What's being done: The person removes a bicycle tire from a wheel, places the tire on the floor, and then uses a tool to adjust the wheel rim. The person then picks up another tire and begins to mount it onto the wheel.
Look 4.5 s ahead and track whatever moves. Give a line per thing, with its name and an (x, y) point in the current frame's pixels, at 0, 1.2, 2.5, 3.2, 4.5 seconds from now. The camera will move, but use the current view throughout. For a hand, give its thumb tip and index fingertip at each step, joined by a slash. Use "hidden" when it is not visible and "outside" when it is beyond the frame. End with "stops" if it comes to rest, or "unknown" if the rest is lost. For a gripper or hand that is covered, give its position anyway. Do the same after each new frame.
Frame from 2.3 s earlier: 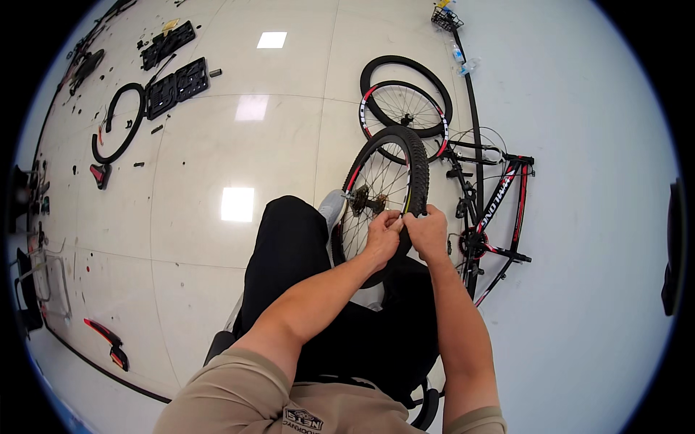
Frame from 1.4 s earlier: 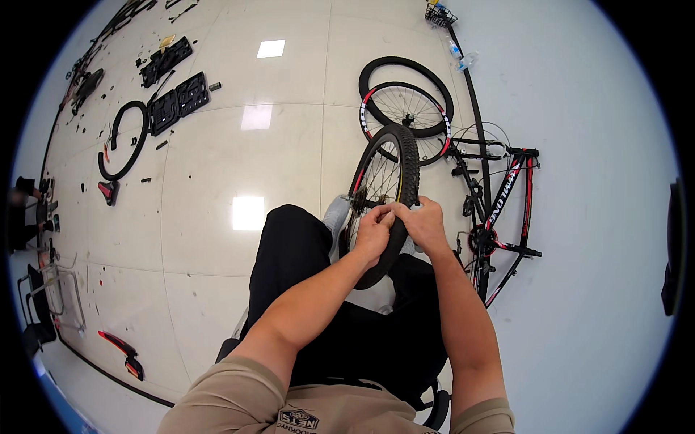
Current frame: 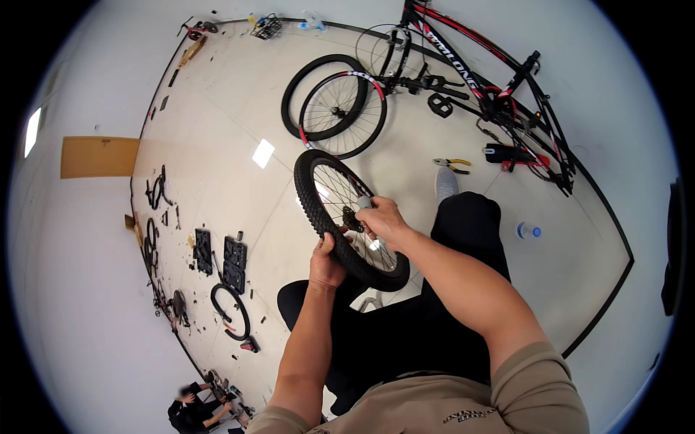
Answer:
bicycle wheel with knobby black tire: (352, 219) (354, 189) (355, 181) (352, 182) (342, 181)
gray-handled hand tool: (366, 206) (368, 193) (370, 195) (368, 184) (362, 143)
left hand: (325, 231)/(341, 226) (343, 203)/(317, 196) (332, 175)/(322, 174) (340, 166)/(335, 170) (342, 146)/(342, 157)
right hand: (359, 214)/(360, 214) (355, 189)/(354, 186) (372, 202)/(377, 197) (375, 193)/(371, 181) (370, 140)/(366, 134)

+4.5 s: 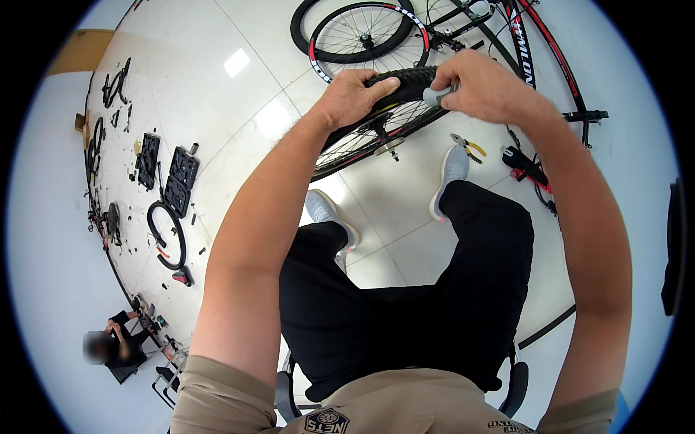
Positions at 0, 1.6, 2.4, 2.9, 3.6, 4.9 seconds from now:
bicycle wheel with knobby black tire: (380, 126) (386, 120) (390, 114) (389, 117) (386, 115) (374, 119)
gray-handled hand tool: (437, 97) (446, 117) (427, 110) (415, 127) (378, 124) (346, 140)
left hand: (397, 85)/(381, 95) (399, 82)/(388, 99) (407, 77)/(391, 91) (398, 75)/(385, 95) (359, 113)/(355, 76) (342, 122)/(322, 89)
right hand: (452, 100)/(444, 88) (454, 126)/(449, 111) (440, 127)/(438, 110) (409, 137)/(413, 129) (385, 137)/(378, 129) (345, 149)/(338, 152)

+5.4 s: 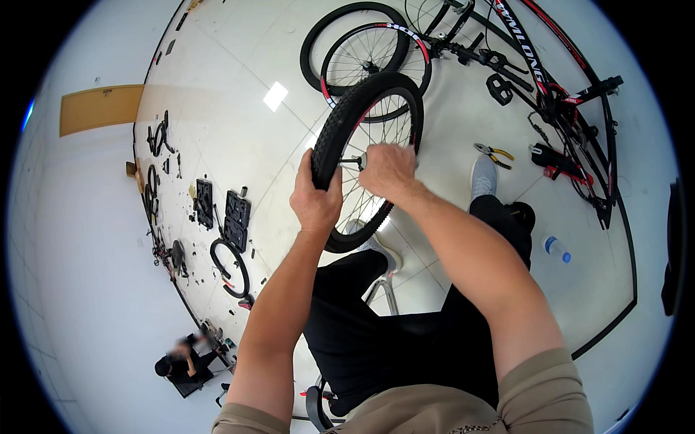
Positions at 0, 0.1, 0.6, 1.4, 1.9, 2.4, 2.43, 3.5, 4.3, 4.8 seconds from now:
bicycle wheel with knobby black tire: (369, 162) (369, 162) (368, 163) (369, 159) (371, 159) (375, 150) (376, 150) (378, 139) (391, 148) (387, 154)
gray-handled hand tool: (363, 162) (364, 163) (360, 168) (360, 180) (361, 174) (361, 160) (361, 160) (370, 143) (387, 136) (383, 144)
left hand: (338, 168)/(311, 148) (338, 176)/(312, 155) (347, 136)/(328, 146) (350, 111)/(344, 136) (348, 98)/(351, 123) (341, 139)/(335, 156) (341, 138)/(336, 155) (356, 176)/(318, 160) (344, 151)/(326, 161) (341, 157)/(336, 172)
right hand: (371, 171)/(373, 166) (376, 171)/(375, 165) (371, 181)/(369, 176) (375, 188)/(376, 186) (366, 183)/(368, 180) (365, 172)/(363, 165) (365, 172)/(363, 166) (376, 157)/(374, 148) (393, 150)/(393, 146) (398, 154)/(398, 153)

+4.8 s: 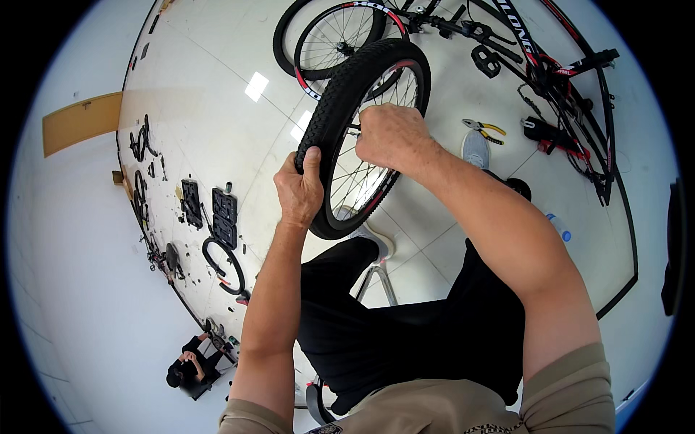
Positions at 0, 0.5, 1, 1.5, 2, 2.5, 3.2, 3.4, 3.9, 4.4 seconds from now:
bicycle wheel with knobby black tire: (365, 138) (376, 133) (380, 135) (369, 139) (373, 140) (376, 138) (377, 141) (377, 147) (384, 155) (367, 185)
gray-handled hand tool: (359, 128) (370, 120) (361, 129) (355, 139) (354, 147) (349, 143) (356, 143) (348, 156) (374, 167) hidden
left hand: (314, 147)/(313, 162) (326, 126)/(312, 134) (323, 112)/(310, 133) (311, 112)/(317, 139) (318, 117)/(317, 144) (318, 111)/(315, 142) (312, 128)/(310, 149) (324, 155)/(304, 163) (348, 161)/(323, 169) (369, 188)/(342, 184)
right hand: (377, 138)/(377, 136) (381, 136)/(382, 133) (376, 140)/(376, 135) (370, 155)/(372, 154) (366, 162)/(365, 160) (339, 158)/(339, 155) (359, 157)/(357, 154) (362, 174)/(362, 168) (386, 187)/(388, 180) (410, 154)/(392, 125)

